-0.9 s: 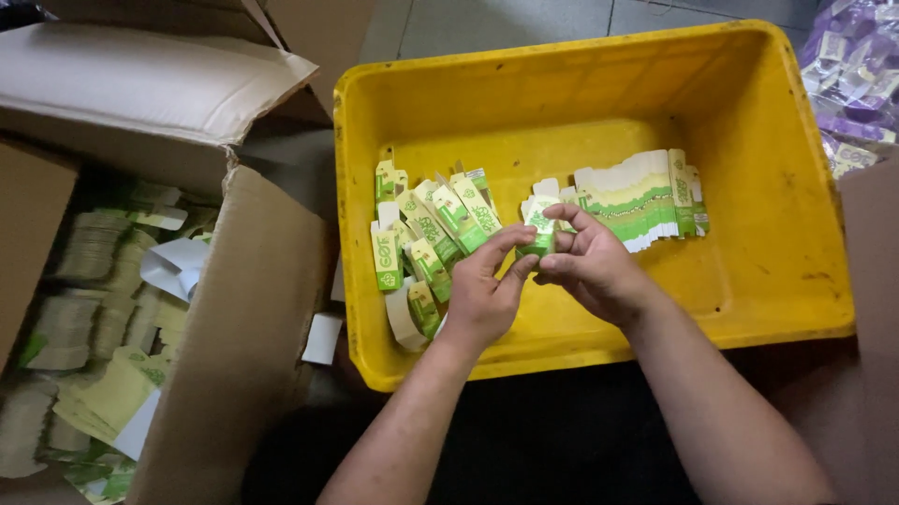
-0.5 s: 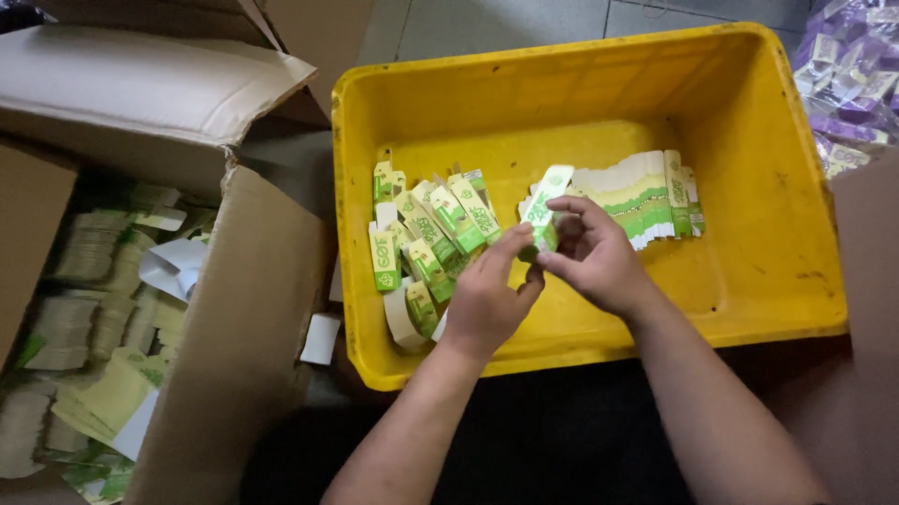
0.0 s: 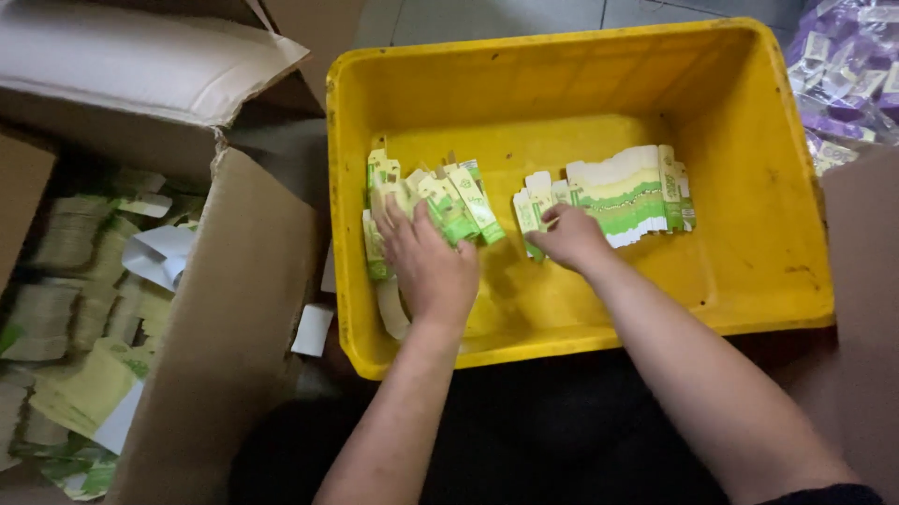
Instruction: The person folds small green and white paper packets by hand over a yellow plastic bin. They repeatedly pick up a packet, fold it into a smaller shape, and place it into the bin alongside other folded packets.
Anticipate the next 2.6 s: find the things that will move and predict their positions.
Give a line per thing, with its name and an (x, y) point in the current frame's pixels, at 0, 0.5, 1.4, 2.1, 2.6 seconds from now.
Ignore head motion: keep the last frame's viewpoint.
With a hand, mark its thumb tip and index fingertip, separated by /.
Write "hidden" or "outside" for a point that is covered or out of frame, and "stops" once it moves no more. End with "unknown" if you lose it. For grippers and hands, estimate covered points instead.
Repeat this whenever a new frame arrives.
green and white paper packet: (530, 223) (536, 208) (557, 263) (534, 242) (534, 240)
left hand: (461, 247)/(425, 204) (465, 243)/(453, 210) (554, 288)/(535, 239) (542, 265)/(527, 227) (527, 268)/(517, 229)
right hand: (526, 238)/(543, 225) (537, 237)/(547, 239) (570, 252)/(549, 224) (540, 238)/(534, 210) (542, 249)/(540, 234)

